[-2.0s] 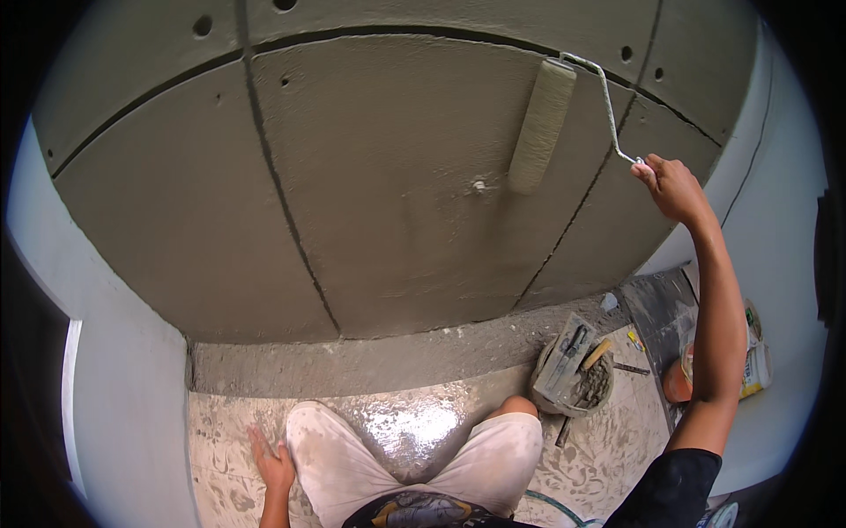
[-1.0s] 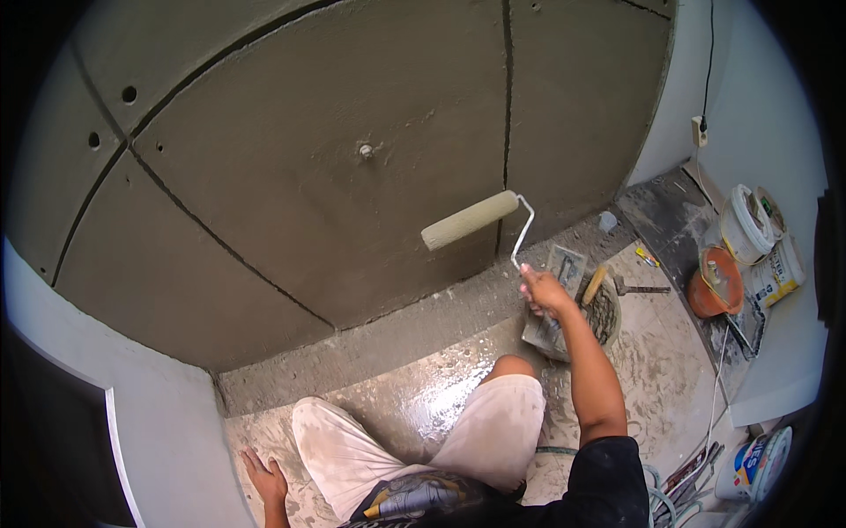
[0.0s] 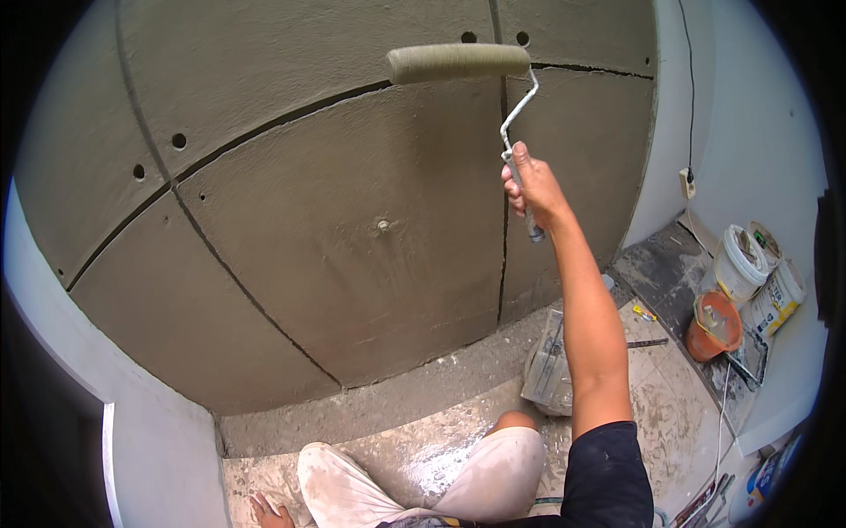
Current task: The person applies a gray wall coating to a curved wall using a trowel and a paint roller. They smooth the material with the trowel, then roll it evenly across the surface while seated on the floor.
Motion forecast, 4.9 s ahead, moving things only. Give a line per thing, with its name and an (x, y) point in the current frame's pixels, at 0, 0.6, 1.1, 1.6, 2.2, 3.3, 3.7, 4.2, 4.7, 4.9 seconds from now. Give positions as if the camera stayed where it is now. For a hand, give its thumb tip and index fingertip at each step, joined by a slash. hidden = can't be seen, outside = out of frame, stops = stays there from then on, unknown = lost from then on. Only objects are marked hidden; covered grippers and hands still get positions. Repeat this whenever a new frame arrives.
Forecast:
paint roller with white wire frame: (460, 62) (488, 222) (452, 301) (455, 217) (471, 139) (408, 247) (394, 328) (344, 282) (287, 166) (361, 233)
left hand: (277, 508)/(251, 497) (294, 519)/(268, 504) outside/(259, 519) outside/(265, 518) outside/(275, 517) (304, 527)/(280, 517) outside outside outside outside
right hand: (521, 143)/(510, 179) (537, 294)/(531, 321) (488, 342)/(489, 365) (497, 280)/(492, 307) (526, 236)/(515, 268) (447, 317)/(444, 342) (425, 381)/(428, 400) (379, 349)/(384, 363) (337, 261)/(339, 282) (419, 317)/(412, 337)

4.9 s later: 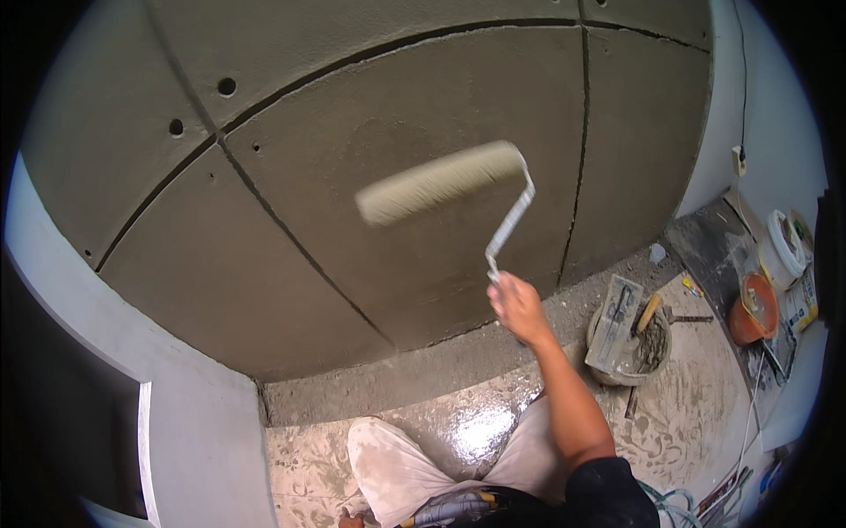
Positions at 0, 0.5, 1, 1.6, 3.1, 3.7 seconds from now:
paint roller with white wire frame: (440, 182) (513, 254) (514, 165) (660, 293) (739, 202) (625, 248)
left hand: (358, 507)/(336, 499) (351, 472)/(328, 460) (325, 480)/(303, 462) (272, 499)/(263, 469) unknown
right hand: (502, 274)/(493, 296) (551, 303)/(548, 324) (572, 233)/(566, 266) (699, 406)/(676, 449) (778, 262)/(771, 279) (665, 298)/(662, 311)

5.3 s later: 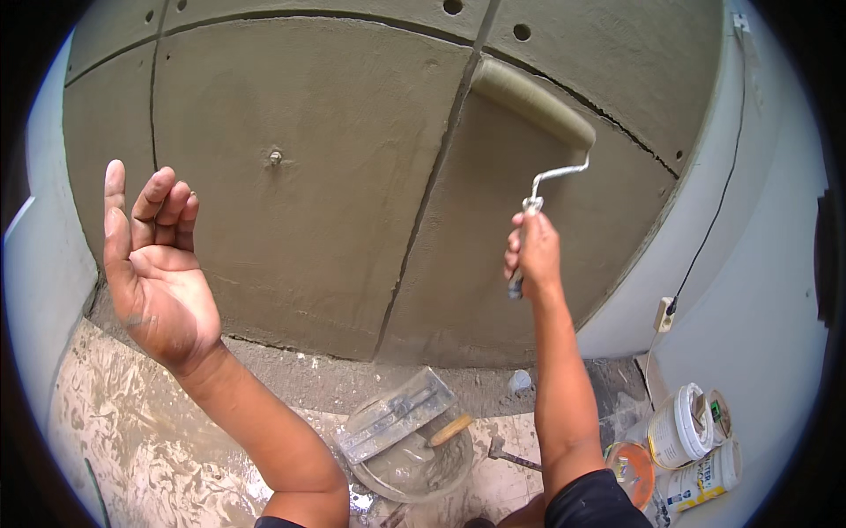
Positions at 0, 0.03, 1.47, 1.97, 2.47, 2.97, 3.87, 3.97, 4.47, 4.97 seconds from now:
paint roller with white wire frame: (534, 103) (536, 96) (469, 334) (525, 248) (620, 125) (568, 237) (567, 241) (587, 213) (650, 234) (528, 337)
right hand: (527, 212)/(513, 226) (534, 202)/(518, 216) (482, 392)/(475, 406) (518, 323)/(506, 337) (611, 208)/(596, 228) (566, 309)/(556, 327) (563, 313)/(550, 324) (582, 285)/(568, 298) (620, 320)/(610, 326) (521, 400)/(522, 402)

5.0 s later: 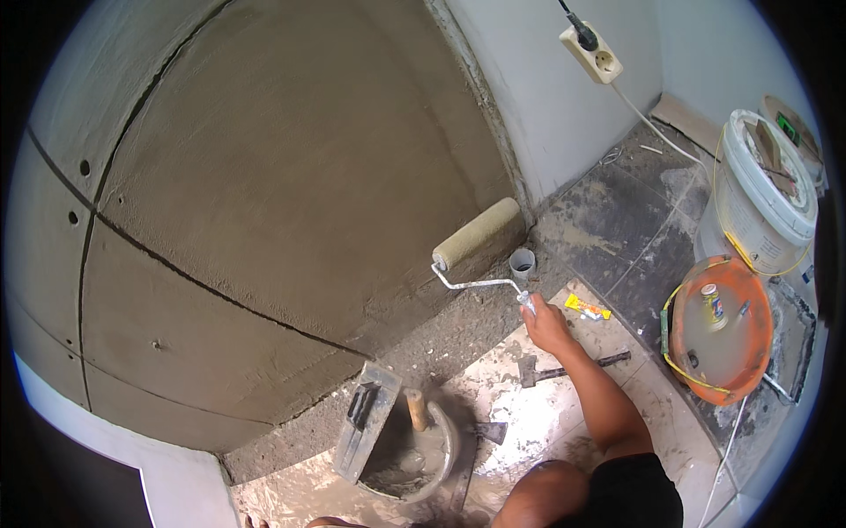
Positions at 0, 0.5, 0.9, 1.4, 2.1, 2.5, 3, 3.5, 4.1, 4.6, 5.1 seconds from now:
paint roller with white wire frame: (476, 232) (474, 215) (392, 92) (337, 14) (465, 198) (398, 93) outside (370, 49) (384, 17) (262, 50) (144, 199)
left hand: (259, 525)/(246, 519) outside (255, 526)/(239, 522) (254, 526)/(240, 523) outside outside outside (262, 517)/(247, 512) (169, 418)/(150, 395) (110, 423)/(103, 389) (108, 459)/(101, 421)
right hand: (524, 307)/(532, 305) (509, 285)/(518, 290) (447, 186)/(462, 196) (398, 105)/(416, 124) (501, 267)/(511, 272) (446, 180)/(458, 188) (360, 38)/(382, 59) (439, 133)/(459, 147) (518, 32)/(546, 27) (369, 2)/outside (191, 156)/(217, 120)

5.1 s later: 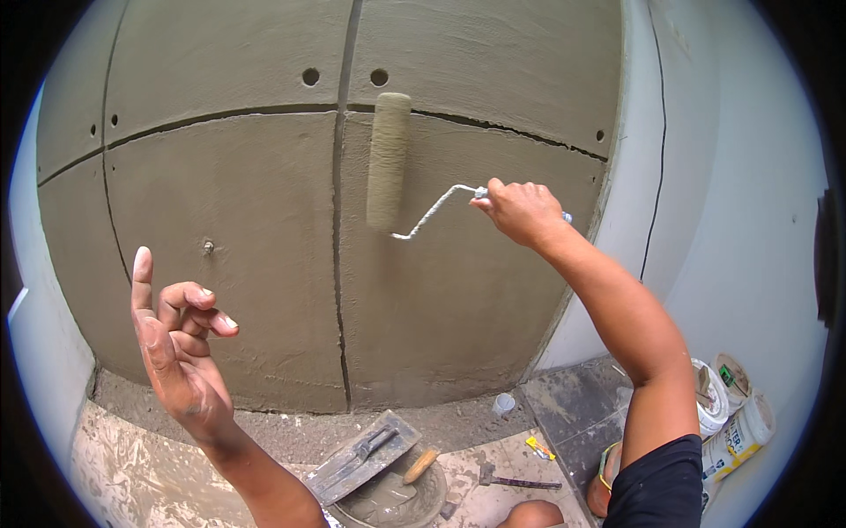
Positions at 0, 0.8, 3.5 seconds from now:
paint roller with white wire frame: (387, 164) (527, 184) (544, 198)
left hand: (140, 319)/(148, 257) (158, 317)/(160, 259) (326, 423)/(330, 476)
right hand: (476, 203)/(502, 203) (594, 222)/(614, 226) (604, 252)/(620, 251)

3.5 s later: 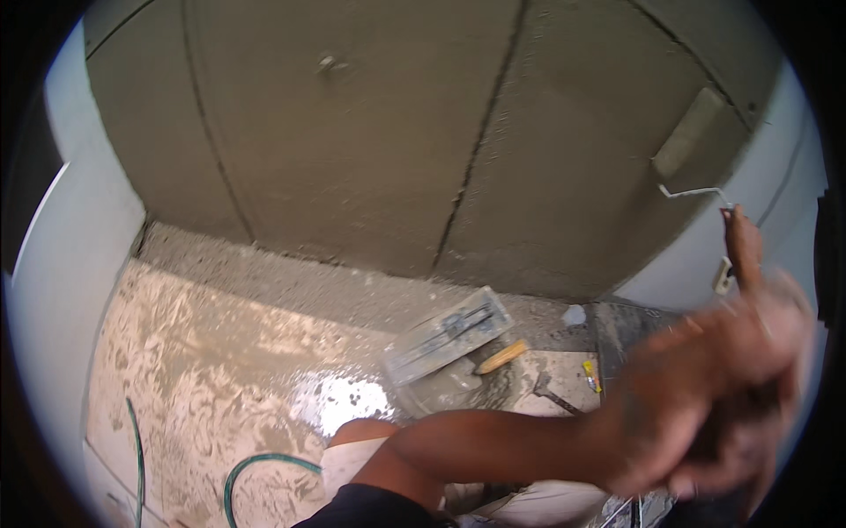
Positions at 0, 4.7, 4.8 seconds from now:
paint roller with white wire frame: (687, 133) (635, 257) (637, 260)
left hand: (798, 289)/(772, 366) (376, 26)/(405, 64) (457, 205)/(437, 196)
right hand: (723, 214)/(734, 221) (645, 314)/(651, 323) (641, 314)/(646, 323)

